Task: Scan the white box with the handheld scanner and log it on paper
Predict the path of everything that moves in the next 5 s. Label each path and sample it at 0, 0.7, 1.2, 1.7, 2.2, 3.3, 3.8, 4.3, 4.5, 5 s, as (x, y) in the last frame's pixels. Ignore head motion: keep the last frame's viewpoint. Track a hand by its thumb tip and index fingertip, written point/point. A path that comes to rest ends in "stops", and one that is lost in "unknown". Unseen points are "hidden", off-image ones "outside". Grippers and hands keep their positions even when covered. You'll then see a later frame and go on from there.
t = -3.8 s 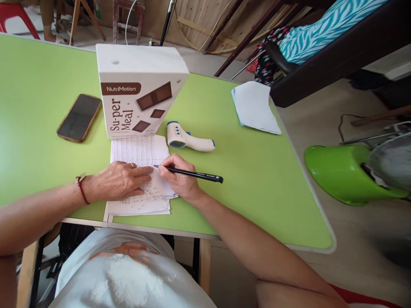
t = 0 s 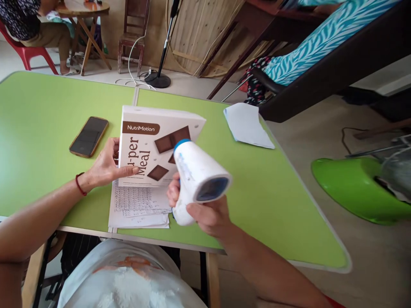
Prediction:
white NutriMotion box: (157, 145) (158, 147) (159, 147) (135, 113) (137, 119) (142, 116) stops
white and blue handheld scanner: (196, 180) (175, 177) (175, 177) (198, 147) (172, 155) (178, 156) stops
black pen: hidden (177, 215) (177, 215) (177, 215) (177, 215) (197, 190) (195, 188) stops
left hand: (139, 171)/(128, 141) (138, 177)/(132, 145) (138, 178)/(133, 149) (125, 151)/(115, 124) (126, 146)/(120, 125) (146, 201)/(150, 196) stops
right hand: (182, 204)/(174, 190) (165, 199)/(163, 190) (164, 202)/(160, 186) (190, 166)/(197, 144) (173, 160)/(173, 150) (172, 182)/(166, 181) (164, 183)/(166, 186) stops

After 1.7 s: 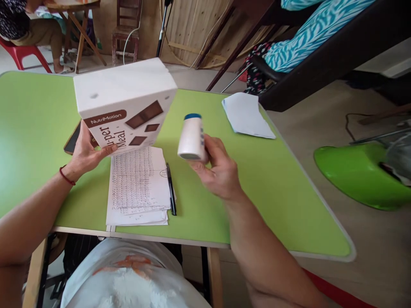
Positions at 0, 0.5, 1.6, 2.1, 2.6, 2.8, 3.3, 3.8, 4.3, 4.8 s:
white NutriMotion box: (126, 110) (130, 115) (134, 112) stops
white and blue handheld scanner: (193, 141) (168, 150) (174, 151) stops
black pen: (171, 189) (171, 189) (196, 187) (194, 185) (191, 186) (191, 185) (192, 185) stops
left hand: (119, 149)/(107, 122) (120, 144)/(113, 123) (143, 199)/(147, 193) stops
right hand: (186, 161)/(192, 138) (169, 156)/(170, 146) (169, 178)/(162, 178) (160, 180)/(163, 183) (159, 181)/(161, 183) (159, 181)/(161, 184) (160, 180)/(163, 183) stops

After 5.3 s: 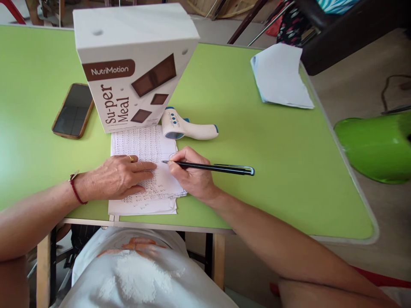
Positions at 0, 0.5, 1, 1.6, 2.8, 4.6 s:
white NutriMotion box: (134, 70) (134, 70) (134, 70) (134, 70) (156, 121) (128, 82)
white and blue handheld scanner: (186, 127) (186, 127) (186, 127) (186, 127) (216, 176) (192, 123)
black pen: (209, 167) (206, 167) (207, 167) (197, 179) hidden (191, 174)
left hand: (145, 187)/(149, 177) (145, 187)/(149, 177) (145, 187)/(149, 178) (113, 123)/(89, 115) (133, 154)/(116, 118) (117, 131)/(97, 90)
right hand: (170, 163)/(173, 166) (169, 163)/(173, 168) (169, 163)/(173, 167) (185, 159)/(173, 158) (194, 215)/(173, 188) (191, 135)/(196, 111)

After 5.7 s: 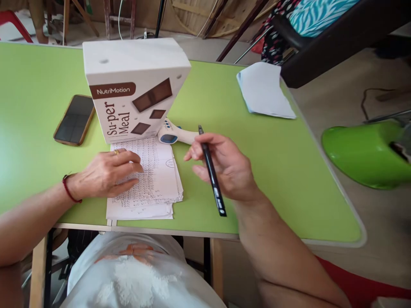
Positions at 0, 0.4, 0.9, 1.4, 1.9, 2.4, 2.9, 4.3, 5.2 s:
black pen: (212, 171) (201, 180) (196, 179) (195, 180) (196, 180) (196, 180) (198, 179) (201, 177) (189, 182)
left hand: (139, 178)/(141, 172) (142, 193)/(147, 182) (141, 193)/(148, 181) (141, 193)/(148, 181) (141, 193)/(147, 182) (141, 193)/(147, 182) (141, 193)/(147, 182) (140, 193)/(147, 182) (122, 136)/(93, 94)
right hand: (193, 167)/(196, 148) (165, 173)/(163, 173) (162, 173)/(166, 175) (162, 173)/(166, 176) (161, 173)/(168, 176) (163, 173)/(168, 176) (163, 172)/(169, 176) (165, 171)/(171, 176) (189, 144)/(184, 128)

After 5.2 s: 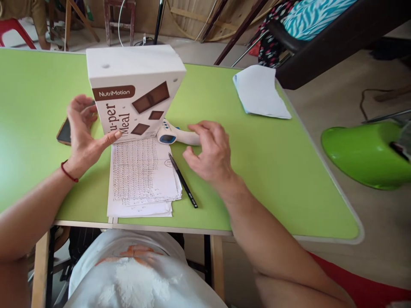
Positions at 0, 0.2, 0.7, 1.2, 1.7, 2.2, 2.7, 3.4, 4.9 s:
white NutriMotion box: (134, 94) (132, 96) (158, 131) (160, 143) (162, 143) (157, 124) (129, 103) (130, 96) (130, 96)
white and blue handheld scanner: (178, 135) (171, 134) hidden (188, 176) (191, 178) (187, 171) (176, 133) (177, 136) (177, 136)
black pen: (183, 181) (183, 181) (183, 181) (183, 181) (183, 181) (183, 181) (183, 181) (183, 181) (192, 177)
left hand: (122, 136)/(95, 98) (125, 134)/(104, 96) (134, 161)/(119, 128) (140, 171)/(124, 136) (139, 171)/(125, 136) (134, 165)/(115, 126) (119, 139)/(99, 103) (117, 138)/(84, 98) (147, 188)/(147, 174)
right hand: (187, 144)/(182, 129) (176, 144)/(173, 128) (231, 234)/(191, 188) (174, 205)/(168, 192) (172, 211)/(171, 197) (172, 204)/(170, 175) (177, 143)/(177, 127) (177, 167)/(181, 165) (159, 174)/(164, 177)

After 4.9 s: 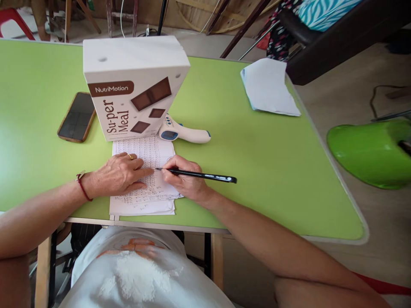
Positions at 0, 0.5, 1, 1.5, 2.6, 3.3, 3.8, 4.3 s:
black pen: (196, 175) (196, 175) (196, 174) (198, 174) (201, 172) (201, 171) (206, 181) (186, 176)
right hand: (162, 172)/(166, 175) (163, 172)/(166, 176) (164, 170)/(168, 175) (165, 169)/(169, 174) (165, 168)/(171, 173) (166, 169)/(172, 173) (175, 161)/(171, 164) (187, 157)/(169, 158)

